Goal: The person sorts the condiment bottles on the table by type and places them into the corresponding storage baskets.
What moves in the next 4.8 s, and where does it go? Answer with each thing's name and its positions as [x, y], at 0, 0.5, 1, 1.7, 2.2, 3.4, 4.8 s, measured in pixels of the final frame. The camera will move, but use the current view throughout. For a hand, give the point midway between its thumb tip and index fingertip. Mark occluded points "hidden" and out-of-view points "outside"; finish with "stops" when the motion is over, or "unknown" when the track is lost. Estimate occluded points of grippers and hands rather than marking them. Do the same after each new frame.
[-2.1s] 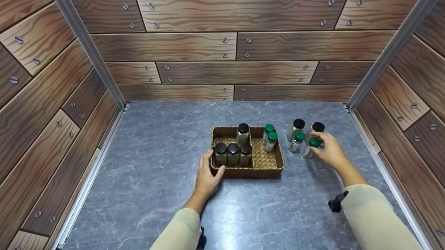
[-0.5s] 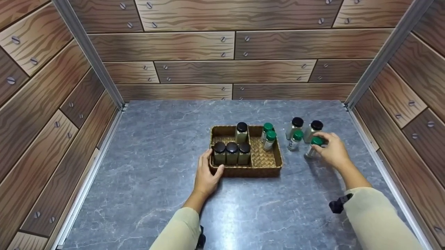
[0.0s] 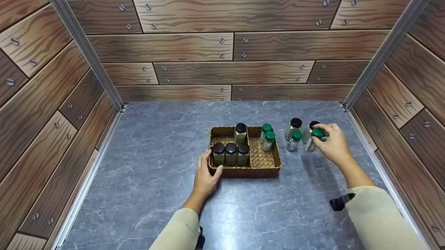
green-capped spice bottle: [314, 139] [299, 137] [283, 139] [272, 145] [271, 148] stops
right hand: [316, 135] [302, 133] [287, 137] [275, 142] [275, 145] [274, 147] [278, 144]

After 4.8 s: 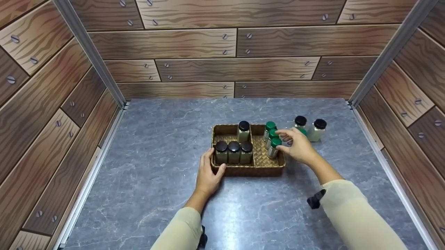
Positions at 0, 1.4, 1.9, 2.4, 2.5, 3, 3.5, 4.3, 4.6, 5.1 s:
green-capped spice bottle: [300, 134] [300, 134] [298, 140] [297, 140] [298, 140] [298, 140] [297, 142] [294, 140] [291, 139] [288, 141]
right hand: [281, 143] [302, 135] [303, 136] [303, 136] [303, 136] [303, 137] [303, 140] [299, 137] [295, 136] [292, 138]

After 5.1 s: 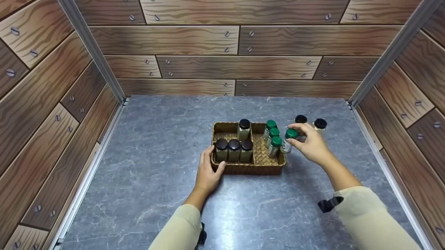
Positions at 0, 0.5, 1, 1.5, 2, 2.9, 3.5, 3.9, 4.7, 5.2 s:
green-capped spice bottle: [289, 140] [283, 143] [279, 147] [277, 152] stops
right hand: [293, 137] [287, 140] [283, 144] [282, 149] [281, 153] [280, 154] [285, 150] [298, 140] [324, 127] [324, 126]

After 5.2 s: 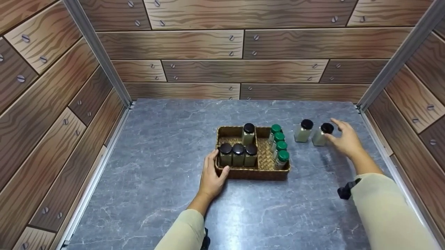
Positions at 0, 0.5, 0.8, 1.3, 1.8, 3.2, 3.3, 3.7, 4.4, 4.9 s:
black-capped spice jar: [323, 134] [322, 134] [322, 134] [322, 134] [323, 136] [323, 142] [323, 141] [317, 136] [302, 130] [287, 127]
right hand: [330, 130] [329, 130] [326, 129] [326, 130] [328, 132] [325, 138] [325, 137] [319, 132] [305, 125] [292, 122]

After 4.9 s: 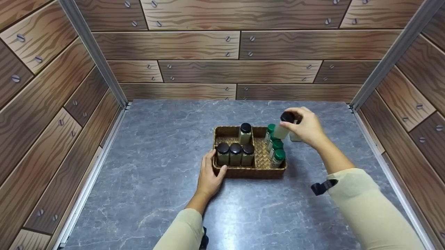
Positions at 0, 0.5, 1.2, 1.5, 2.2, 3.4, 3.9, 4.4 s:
black-capped spice jar: [284, 126] [262, 126] [239, 129] [237, 130] [236, 132] stops
right hand: [287, 122] [265, 122] [242, 126] [240, 127] [239, 128] stops

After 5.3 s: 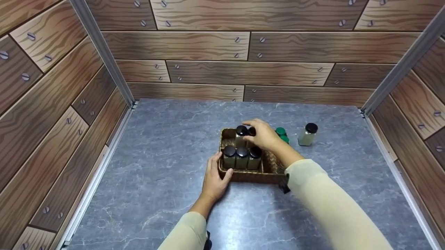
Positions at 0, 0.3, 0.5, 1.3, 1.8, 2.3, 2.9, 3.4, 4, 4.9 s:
right hand: [248, 133] [255, 133] [261, 132] [293, 126] [308, 127] [310, 131] [311, 130] [311, 131] [313, 133] [315, 133]

